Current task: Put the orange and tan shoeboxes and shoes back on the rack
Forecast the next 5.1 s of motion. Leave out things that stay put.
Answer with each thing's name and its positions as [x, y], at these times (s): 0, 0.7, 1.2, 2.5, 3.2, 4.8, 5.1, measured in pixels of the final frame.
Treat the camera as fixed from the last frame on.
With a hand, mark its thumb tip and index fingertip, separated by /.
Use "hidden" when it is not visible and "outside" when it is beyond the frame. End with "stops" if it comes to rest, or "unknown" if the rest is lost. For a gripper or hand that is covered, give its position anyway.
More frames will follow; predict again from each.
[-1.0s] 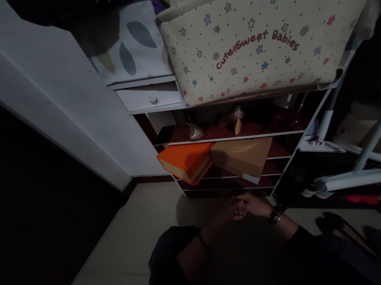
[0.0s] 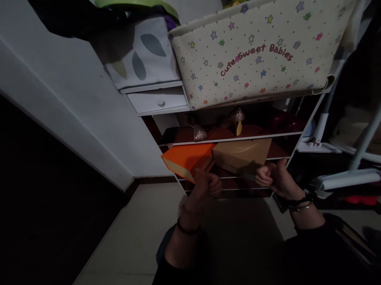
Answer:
tan shoebox: [242, 156] [242, 156] [243, 155] [259, 155] [261, 153] stops
orange shoebox: [189, 161] [189, 161] [189, 161] [189, 161] [189, 161] [208, 159] [209, 159]
left hand: [199, 164]/[208, 187] [225, 167]/[219, 178] [218, 164]/[222, 162] [233, 164]/[232, 157] [235, 158]/[233, 153] [190, 164]/[190, 166] [192, 162]/[192, 162]
right hand: [284, 157]/[273, 180] [256, 163]/[260, 172] [254, 174]/[249, 160] [287, 154]/[285, 147] [283, 154]/[282, 148] [221, 169]/[229, 156] [221, 167]/[229, 153]

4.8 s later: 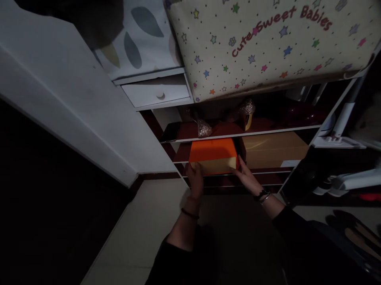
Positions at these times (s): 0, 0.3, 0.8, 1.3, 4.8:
dark red shoe: [295, 112] [295, 112] [295, 112] [295, 112] [286, 111]
left hand: [195, 162]/[195, 164] [197, 159]/[197, 159] [198, 159]/[198, 160] [195, 161]/[191, 160] [285, 126]/[281, 105]

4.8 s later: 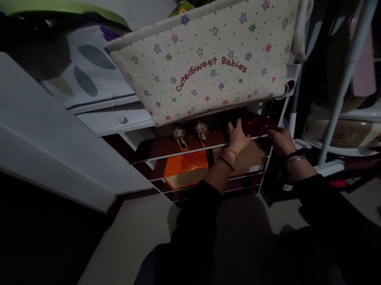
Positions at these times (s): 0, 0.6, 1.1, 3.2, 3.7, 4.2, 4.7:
dark red shoe: [245, 124] [235, 123] [219, 127] hidden [224, 128] stops
dark red shoe: [264, 125] [255, 116] [245, 120] [244, 125] [241, 124] stops
left hand: [248, 137]/[242, 119] [234, 134]/[229, 116] [228, 132]/[214, 119] unknown
right hand: [263, 130]/[265, 128] [247, 124]/[259, 105] [236, 126]/[246, 113] [238, 133]/[249, 118] [239, 188]/[241, 155] [267, 266]/[269, 168] [270, 255]/[266, 180]

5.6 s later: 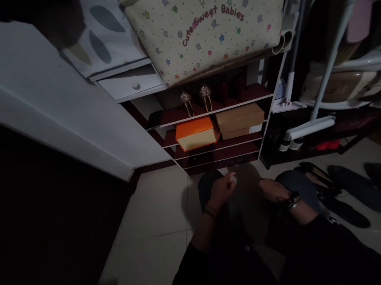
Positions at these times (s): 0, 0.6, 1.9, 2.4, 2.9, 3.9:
tan shoebox: [240, 121] [240, 121] [255, 129] [255, 131] [260, 154] [245, 120]
orange shoebox: [197, 134] [197, 134] [197, 134] [186, 133] [186, 134] [184, 136]
left hand: [233, 184]/[236, 175] [212, 190]/[216, 187] [218, 157]/[220, 160] [198, 144]/[201, 143] [195, 147]/[199, 146] [174, 148]/[178, 145]
right hand: [259, 190]/[253, 188] [231, 141]/[230, 126] [262, 156]/[254, 156] [266, 161]/[258, 163] [292, 168]/[292, 157] [238, 147]/[240, 138]

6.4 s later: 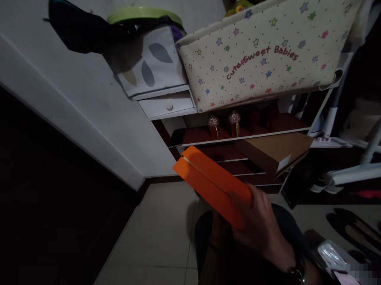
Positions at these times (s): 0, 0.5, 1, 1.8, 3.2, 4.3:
orange shoebox: [213, 186] [217, 164] [213, 154] [207, 160] stops
glittery high-heeled shoe: [235, 120] [235, 120] [235, 120] [235, 120] [206, 131] [212, 127]
dark red shoe: [254, 119] [254, 119] [254, 119] [254, 119] [254, 119] [235, 128]
dark red shoe: [271, 116] [271, 116] [271, 116] [277, 117] [296, 119] [296, 119]
right hand: [237, 221]/[229, 192] [218, 197]/[211, 183] [207, 180]/[199, 172] [278, 127]/[277, 112] [216, 137]/[213, 124] [250, 134]/[241, 120]

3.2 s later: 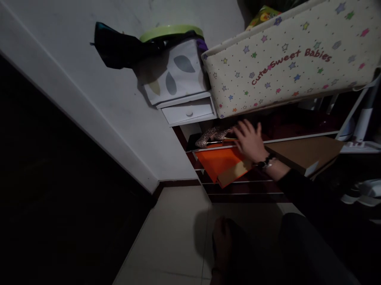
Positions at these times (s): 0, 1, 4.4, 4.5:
dark red shoe: [273, 127] [255, 131] [259, 130] [259, 130]
left hand: [225, 221]/[225, 217] [229, 218]/[229, 215] [243, 215]/[244, 212] [247, 214]/[248, 213]
right hand: [236, 141]/[233, 127] [271, 137]/[261, 123] [279, 234]/[278, 230] [274, 229]/[279, 232]

